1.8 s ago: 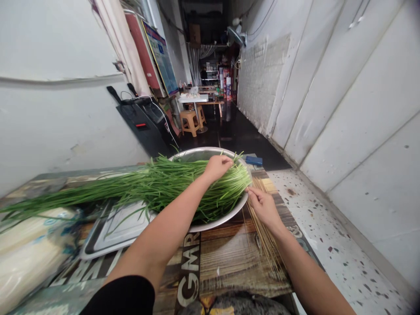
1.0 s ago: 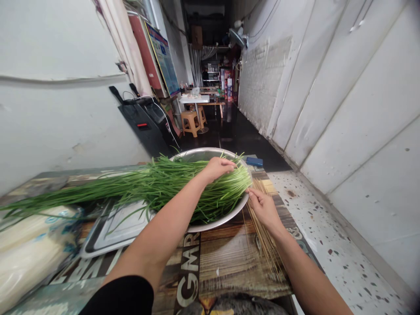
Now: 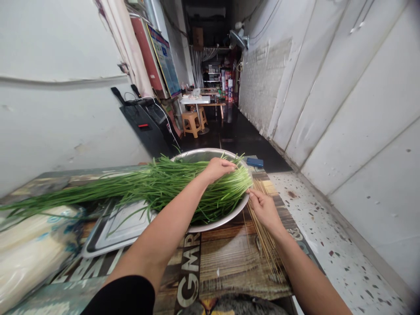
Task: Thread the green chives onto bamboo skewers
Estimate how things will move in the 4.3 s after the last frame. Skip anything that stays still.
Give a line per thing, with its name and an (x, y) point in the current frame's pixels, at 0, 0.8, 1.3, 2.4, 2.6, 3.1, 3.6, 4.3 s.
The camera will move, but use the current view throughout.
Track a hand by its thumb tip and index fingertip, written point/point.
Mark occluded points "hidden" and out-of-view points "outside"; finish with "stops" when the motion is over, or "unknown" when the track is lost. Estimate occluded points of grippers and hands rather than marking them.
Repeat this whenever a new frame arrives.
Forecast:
left hand: (235, 170)/(236, 167) (228, 170)/(225, 171) (230, 172)/(228, 169) (236, 166)/(237, 167) stops

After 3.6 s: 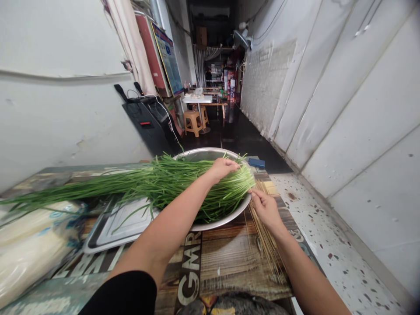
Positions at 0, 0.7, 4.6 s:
right hand: (252, 194)/(246, 190) (252, 194)/(245, 190) (209, 185)/(210, 172)

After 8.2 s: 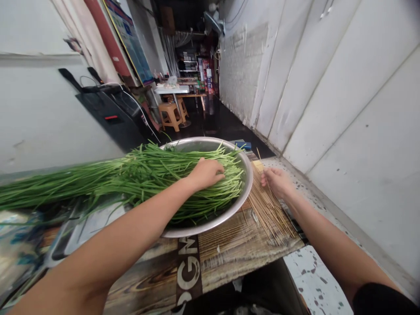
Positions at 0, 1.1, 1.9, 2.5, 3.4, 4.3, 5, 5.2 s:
bamboo skewer: (266, 175) (245, 178) (240, 177) (240, 177) (240, 179) (250, 167) (264, 189) (263, 188)
left hand: (225, 175)/(223, 176) (221, 155)/(222, 154) (218, 153)/(220, 154) (218, 152)/(219, 155) (221, 155)/(221, 155) (224, 166)/(226, 169) (222, 172)/(222, 174) (231, 174)/(232, 175)
right hand: (262, 169)/(265, 173) (239, 173)/(231, 166) (234, 173)/(226, 166) (234, 173)/(227, 166) (234, 172)/(226, 168) (246, 161)/(241, 162) (246, 169)/(241, 172) (247, 169)/(241, 170)

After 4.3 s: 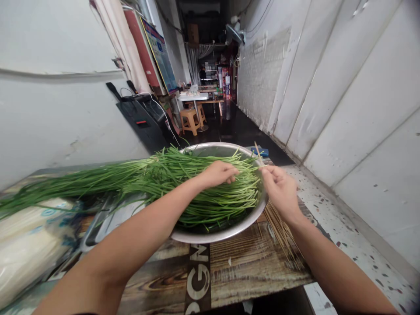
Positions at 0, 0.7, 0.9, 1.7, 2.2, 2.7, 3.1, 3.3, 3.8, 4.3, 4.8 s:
bamboo skewer: (268, 177) (283, 202) (282, 201) (283, 204) (282, 204) (282, 204) (282, 204) (282, 204) (283, 206) (281, 204) (279, 204)
left hand: (240, 173)/(242, 177) (237, 179)/(237, 181) (247, 182)/(247, 183) (243, 168)/(244, 165) (243, 167)/(243, 165) (243, 167)/(243, 165) (242, 167)/(243, 164) (243, 168)/(243, 164) (251, 176)/(255, 174) (250, 180)/(251, 182) (243, 169)/(244, 170)
right hand: (263, 171)/(258, 171) (264, 178)/(257, 181) (264, 179)/(257, 180) (263, 182)/(254, 185) (263, 182)/(254, 187) (263, 182)/(254, 188) (263, 183)/(254, 189) (263, 183)/(254, 188) stops

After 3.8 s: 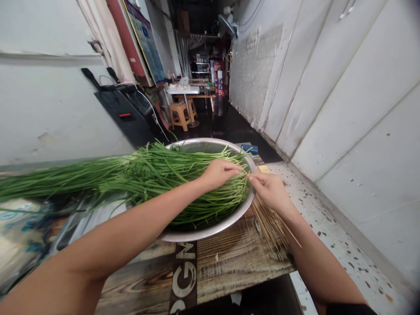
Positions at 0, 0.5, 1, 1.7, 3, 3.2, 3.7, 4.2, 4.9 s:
bamboo skewer: (269, 201) (267, 199) (265, 199) (266, 199) (266, 199) (266, 200) (269, 175) (275, 208) (267, 202)
left hand: (240, 173)/(244, 171) (238, 176)/(240, 178) (232, 166)/(233, 166) (232, 159)/(232, 157) (233, 162)/(236, 160) (239, 169)/(243, 168) (238, 187)/(240, 187) unknown
right hand: (251, 178)/(245, 185) (250, 177)/(246, 182) (250, 178)/(246, 184) (250, 178)/(245, 184) (251, 178)/(245, 185) (250, 177)/(246, 182) (267, 166)/(262, 163) (248, 184)/(248, 191) (251, 181)/(246, 169)

